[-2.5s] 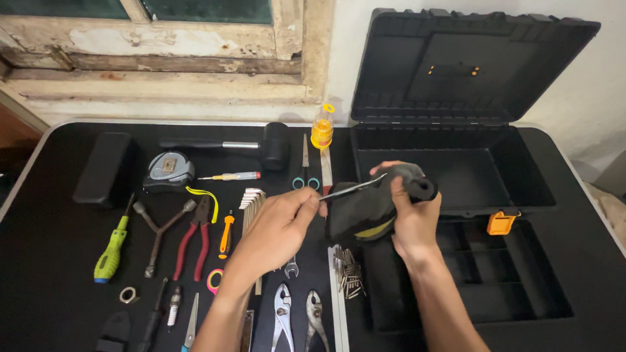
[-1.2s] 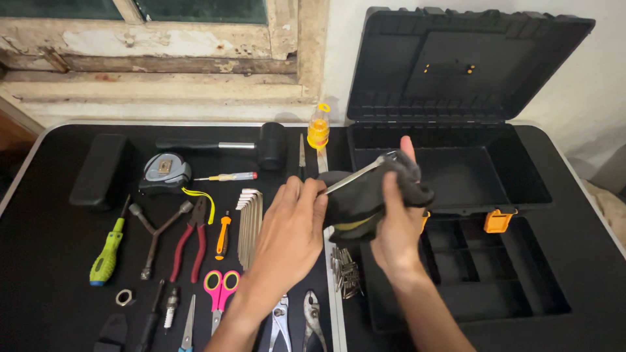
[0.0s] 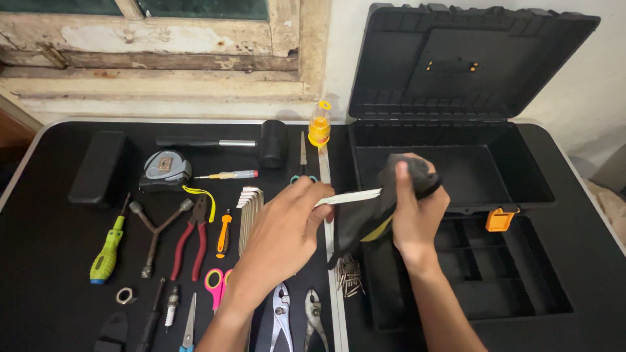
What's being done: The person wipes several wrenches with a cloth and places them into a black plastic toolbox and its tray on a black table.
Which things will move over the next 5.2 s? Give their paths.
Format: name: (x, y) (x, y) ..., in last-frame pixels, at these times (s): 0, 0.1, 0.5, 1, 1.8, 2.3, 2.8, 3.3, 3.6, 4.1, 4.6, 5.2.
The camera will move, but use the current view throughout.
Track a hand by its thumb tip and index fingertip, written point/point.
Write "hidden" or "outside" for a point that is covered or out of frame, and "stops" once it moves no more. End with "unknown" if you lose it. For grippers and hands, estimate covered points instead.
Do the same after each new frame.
large silver open-ended wrench: (350, 198) (352, 199) (334, 196) (330, 195) (336, 181) (333, 198) (329, 193) (330, 187) (325, 192) (335, 193) (338, 195) (345, 194)
dark gray and yellow cloth: (381, 203) (385, 205) (414, 192) (369, 206) (379, 198) (366, 187) (366, 179) (361, 188) (348, 196) (371, 189) (374, 196) (381, 194)
left hand: (326, 208)/(331, 197) (332, 209)/(334, 200) (315, 206)/(311, 204) (313, 190)/(298, 169) (325, 192)/(328, 208) (322, 205)/(332, 197) (314, 202)/(331, 194) (313, 198)/(328, 194) (310, 204)/(324, 189) (317, 203)/(335, 195) (315, 203)/(333, 192) (325, 199)/(337, 196)
right hand: (398, 166)/(398, 159) (412, 162)/(405, 158) (458, 157)/(442, 156) (358, 183)/(361, 174) (401, 168)/(388, 158) (362, 186)/(376, 162) (375, 203)/(367, 162) (372, 203)/(365, 165) (360, 213)/(353, 172) (382, 197)/(381, 158) (391, 176)/(389, 166) (387, 171)/(387, 170)

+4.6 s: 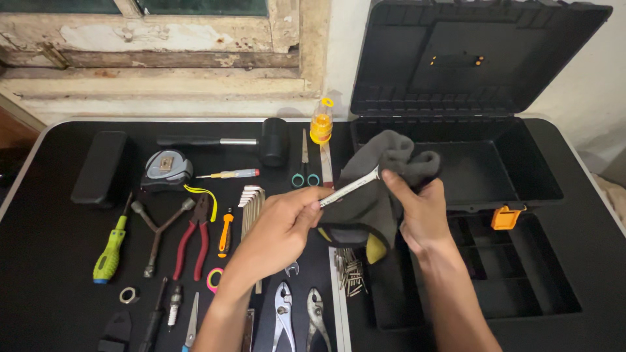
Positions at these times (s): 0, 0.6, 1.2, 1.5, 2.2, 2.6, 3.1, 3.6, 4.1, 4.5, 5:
large silver open-ended wrench: (339, 194) (347, 193) (343, 191) (330, 180) (345, 199) (331, 209) (324, 210) (322, 208) (333, 227) (313, 175) (341, 177)
dark gray and yellow cloth: (377, 194) (384, 192) (384, 184) (402, 171) (366, 196) (339, 223) (339, 228) (343, 233) (356, 227) (409, 175) (336, 199)
left hand: (316, 201)/(335, 190) (327, 198)/(338, 194) (326, 197)/(342, 203) (311, 190)/(326, 191) (339, 199)/(327, 211) (329, 192)/(323, 192) (318, 193)/(314, 194) (293, 180)/(291, 182) (316, 210)/(308, 219) (280, 168)/(279, 191) (310, 179)/(310, 196)
right hand: (393, 173)/(392, 162) (390, 168)/(390, 167) (390, 180)/(401, 158) (426, 161)/(419, 147) (372, 182)/(361, 176) (337, 212)/(338, 213) (331, 218)/(338, 219) (342, 232)/(336, 216) (366, 226)/(348, 204) (421, 162)/(416, 149) (353, 222)/(339, 178)

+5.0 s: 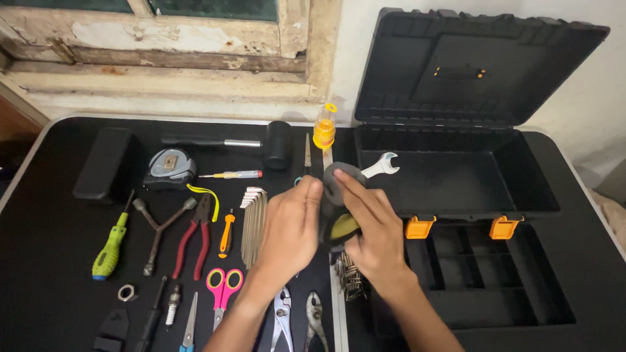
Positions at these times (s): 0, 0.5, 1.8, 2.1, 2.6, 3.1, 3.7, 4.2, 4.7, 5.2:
large silver open-ended wrench: (346, 182) (329, 178) (330, 184) (338, 177) (341, 194) (345, 196) (340, 193) (339, 199) (337, 186) (348, 211)
dark gray and yellow cloth: (340, 203) (367, 185) (367, 190) (381, 193) (369, 207) (372, 214) (370, 207) (373, 207) (382, 192) (363, 204)
left hand: (316, 183)/(314, 199) (297, 176)/(302, 194) (304, 177)/(310, 196) (310, 176)/(311, 195) (336, 197)/(341, 199) (339, 199)/(346, 199) (333, 200)/(338, 196) (337, 201)/(343, 198) (336, 193)/(341, 187) (358, 222)/(330, 202)
right hand: (356, 226)/(344, 183) (388, 208)/(379, 150) (384, 211)/(372, 159) (393, 177)/(398, 161) (377, 186)/(377, 171) (379, 193)/(380, 176) (390, 181)/(384, 173) (373, 194)/(374, 178) (404, 177)/(406, 173) (350, 205)/(349, 196)

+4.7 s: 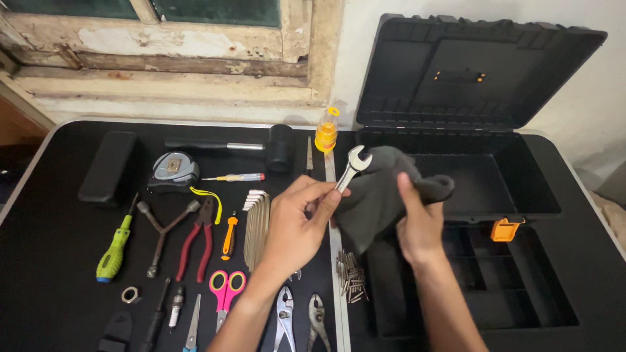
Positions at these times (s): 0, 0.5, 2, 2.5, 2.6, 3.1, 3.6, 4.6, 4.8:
large silver open-ended wrench: (339, 188) (350, 212) (331, 213) (330, 191) (331, 185) (352, 180) (353, 182) (372, 185) (365, 178)
dark gray and yellow cloth: (383, 194) (365, 205) (375, 231) (410, 195) (398, 188) (345, 204) (337, 214) (369, 183) (358, 184)
left hand: (339, 195)/(344, 188) (361, 223)/(333, 204) (307, 208)/(310, 213) (305, 195)/(303, 210) (305, 189)/(307, 206) (324, 184)/(327, 197) (318, 185)/(329, 194) (338, 196)/(341, 210) (333, 190)/(327, 203)
right hand: (405, 179)/(407, 175) (352, 207)/(351, 197) (367, 217)/(366, 208) (434, 173)/(430, 162) (417, 176)/(419, 157) (355, 230)/(339, 181) (347, 230)/(333, 185) (416, 183)/(385, 168) (372, 211)/(361, 203)

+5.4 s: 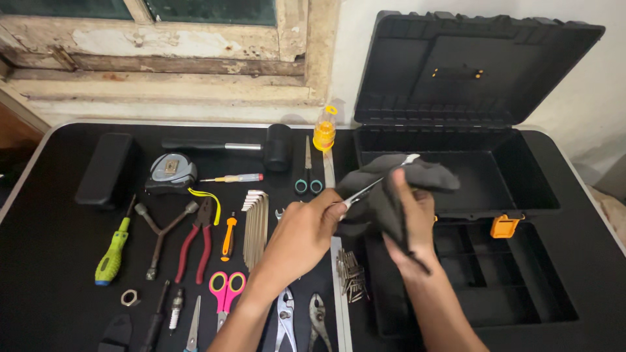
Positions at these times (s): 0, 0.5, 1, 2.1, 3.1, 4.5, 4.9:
large silver open-ended wrench: (364, 192) (373, 189) (373, 191) (348, 185) (324, 178) (329, 193) (346, 197)
dark gray and yellow cloth: (389, 196) (367, 205) (395, 197) (419, 195) (367, 213) (339, 216) (396, 183)
left hand: (343, 204)/(340, 210) (338, 207)/(338, 207) (336, 200)/(336, 202) (299, 182)/(296, 194) (323, 187)/(320, 177) (314, 190)/(321, 200) (333, 204)/(339, 204)
right hand: (398, 176)/(387, 170) (365, 193)/(356, 195) (413, 166)/(400, 166) (456, 165)/(434, 159) (368, 183)/(360, 187) (340, 224)/(329, 186) (389, 183)/(389, 165)

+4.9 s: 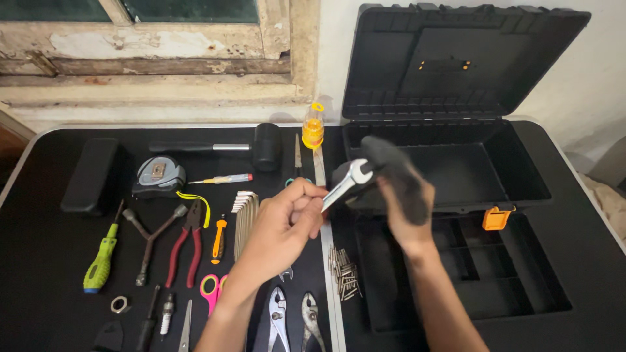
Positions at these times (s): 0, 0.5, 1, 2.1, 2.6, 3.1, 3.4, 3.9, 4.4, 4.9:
large silver open-ended wrench: (334, 195) (333, 195) (342, 206) (332, 198) (382, 248) (392, 270) (393, 274) (395, 277) stops
dark gray and yellow cloth: (386, 178) (372, 186) (380, 198) (469, 223) (507, 250) (454, 258) (454, 256) (455, 260) stops
left hand: (320, 202)/(327, 202) (325, 205)/(318, 205) (331, 210)/(327, 209) (327, 203)/(332, 202) (384, 245)/(382, 239) (395, 266)/(386, 264) (398, 271)/(387, 266) (399, 275)/(386, 257) (401, 283)/(399, 268) (400, 289)/(399, 277)
right hand: (378, 178)/(378, 160) (353, 194)/(353, 181) (386, 168)/(374, 176) (497, 144)/(474, 161) (501, 214)/(490, 214) (438, 243)/(445, 254) stops

